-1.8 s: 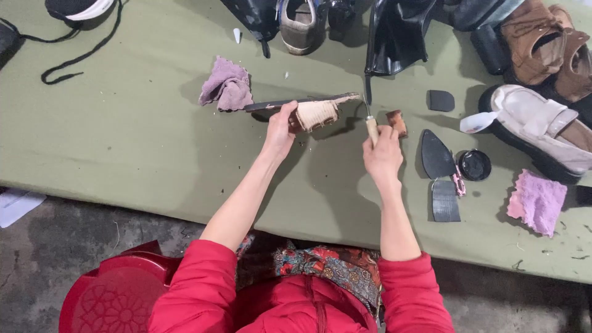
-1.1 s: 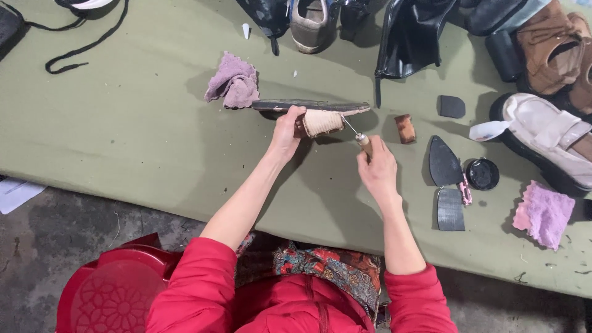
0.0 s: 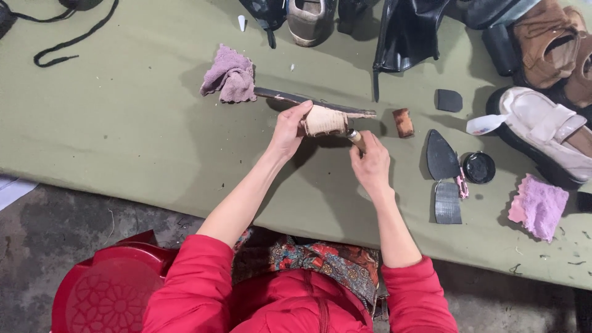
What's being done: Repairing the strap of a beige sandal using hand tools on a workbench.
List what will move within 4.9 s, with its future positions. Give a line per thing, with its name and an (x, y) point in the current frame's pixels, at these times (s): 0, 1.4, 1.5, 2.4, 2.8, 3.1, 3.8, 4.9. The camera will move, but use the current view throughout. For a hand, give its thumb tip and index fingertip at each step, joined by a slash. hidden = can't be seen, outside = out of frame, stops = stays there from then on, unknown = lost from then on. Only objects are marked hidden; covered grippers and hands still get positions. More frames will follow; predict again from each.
beige slide sandal with dark sole: (317, 114) (319, 121) (320, 121) (320, 122) (320, 121) (321, 117) (323, 125) (326, 131)
left hand: (312, 102)/(316, 108) (314, 114)/(313, 123) (314, 114)/(313, 123) (318, 108)/(322, 115) (316, 106)/(322, 111) (307, 105)/(314, 110) (309, 108)/(317, 110) (311, 126)/(320, 127)
right hand: (359, 148)/(357, 141) (357, 153)/(356, 148) (357, 153)/(356, 147) (357, 152)/(357, 150) (345, 149)/(352, 143) (345, 144)/(349, 138) (343, 149)/(348, 141) (352, 154)/(355, 146)

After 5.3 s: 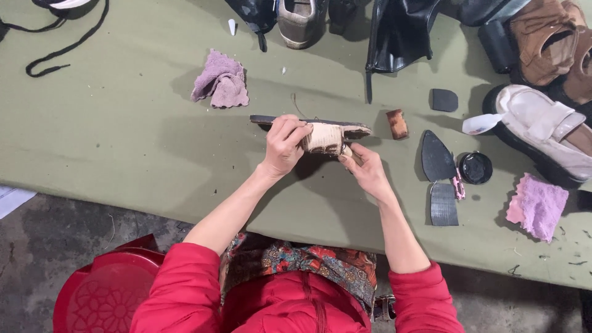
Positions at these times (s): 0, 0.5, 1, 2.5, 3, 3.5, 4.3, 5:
right hand: (341, 156)/(342, 157) (340, 156)/(342, 163) (341, 155)/(343, 160) (351, 156)/(347, 143) (346, 155)/(344, 151) (354, 149)/(357, 165) (352, 149)/(355, 167) (345, 147)/(336, 154)

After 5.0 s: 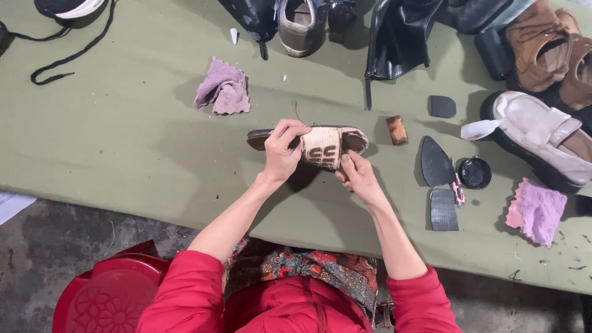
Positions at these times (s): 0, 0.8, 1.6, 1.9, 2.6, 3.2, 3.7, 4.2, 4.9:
beige slide sandal with dark sole: (314, 144) (304, 154) (305, 155) (305, 156) (303, 153) (290, 138) (293, 145) (298, 136) (303, 133)
awl with wooden handle: (344, 161) (330, 162) hidden hidden hidden (309, 157) (316, 165) (318, 145) (326, 143)
left hand: (302, 136)/(309, 132) (299, 142)/(302, 136) (304, 141)/(303, 139) (303, 142)/(302, 139) (302, 139)/(301, 134) (289, 140)/(285, 135) (286, 140)/(286, 139) (291, 121)/(296, 116) (298, 120)/(297, 115)
right hand: (345, 153)/(336, 161) (323, 168)/(327, 152) (325, 163)/(314, 149) (319, 163)/(310, 152) (319, 162)/(311, 149) (306, 159)/(309, 147) (305, 165)/(314, 142) (311, 147)/(313, 128) (323, 147)/(333, 152)

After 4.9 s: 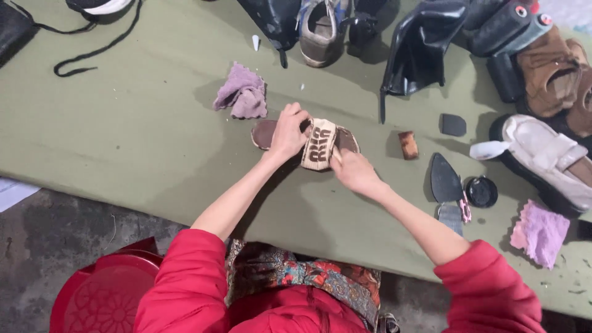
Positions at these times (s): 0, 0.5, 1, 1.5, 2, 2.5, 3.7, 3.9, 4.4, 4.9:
beige slide sandal with dark sole: (314, 142) (313, 144) (313, 145) (314, 144) (313, 142) (313, 146) (303, 148) stops
awl with wooden handle: (336, 153) (336, 155) (335, 155) (332, 155) (332, 154) (337, 164) (323, 162) (323, 157) stops
left hand: (310, 128)/(309, 123) (310, 130)/(309, 127) (309, 131)/(309, 128) (310, 132)/(309, 129) (310, 129)/(307, 127) (313, 146)/(312, 146) (302, 133)/(302, 129) stops
right hand: (333, 157)/(342, 162) (336, 161)/(346, 162) (333, 162)/(343, 163) (330, 159)/(337, 168) (331, 158)/(340, 158) (337, 165)/(345, 159) (321, 159)/(321, 179) (318, 162)/(330, 161) (322, 152)/(325, 169) (321, 164)/(326, 159)

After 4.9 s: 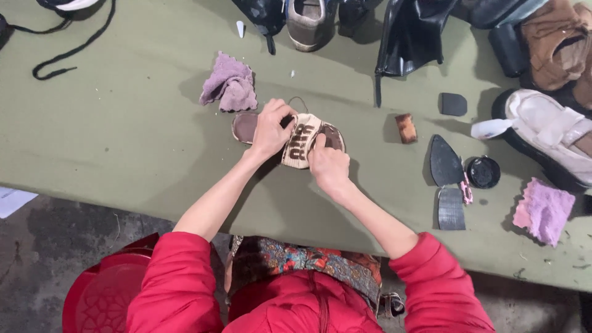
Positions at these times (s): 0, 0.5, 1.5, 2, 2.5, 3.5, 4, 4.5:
beige slide sandal with dark sole: (296, 138) (299, 131) (300, 128) (301, 127) (300, 130) (295, 132) stops
thin brown thread: (299, 98) (299, 98) (294, 114) (300, 108) (294, 106) (288, 110) stops
left hand: (294, 121)/(295, 117) (288, 129)/(289, 128) (292, 117)/(292, 118) (294, 108)/(295, 105) (284, 112)/(286, 107) (279, 114)/(278, 109) stops
right hand: (316, 152)/(321, 146) (322, 147)/(333, 129) (322, 149)/(332, 130) (326, 146)/(330, 135) (319, 150)/(321, 143) (315, 152)/(317, 148) (311, 151)/(313, 144) (310, 153)/(318, 143)

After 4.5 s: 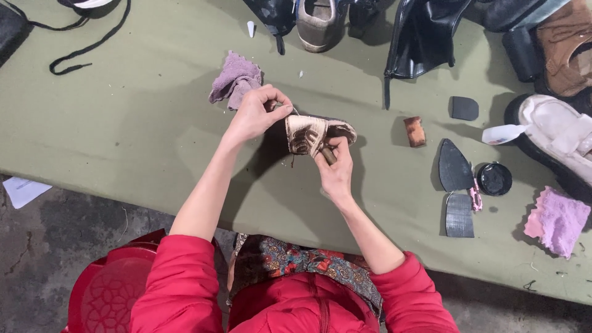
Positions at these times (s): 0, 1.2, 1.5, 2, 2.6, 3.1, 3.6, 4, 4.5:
beige slide sandal with dark sole: (303, 131) (303, 133) (302, 134) (297, 136) (300, 135) (302, 136) (327, 130) (328, 127) (330, 122)
awl with wooden handle: (328, 154) (326, 153) (324, 155) (320, 158) (323, 155) (329, 153) (352, 146) (352, 141) (353, 139)
thin brown thread: (295, 110) (295, 106) (294, 108) (288, 113) (293, 110) (294, 120) (320, 125) (315, 108) (329, 100)
left hand: (289, 112)/(289, 109) (290, 103)/(288, 103) (289, 107)/(287, 106) (284, 111)/(281, 109) (293, 104)/(289, 108) (297, 107)/(290, 114) (323, 114)/(315, 121) (328, 85)/(320, 99) (342, 65)/(333, 80)
right hand: (318, 153)/(326, 144) (321, 154)/(324, 147) (319, 155)/(322, 150) (315, 160)/(319, 152) (317, 160)/(323, 146) (328, 160)/(333, 141) (354, 153)/(359, 135) (354, 148)/(358, 129) (352, 145)/(353, 129)

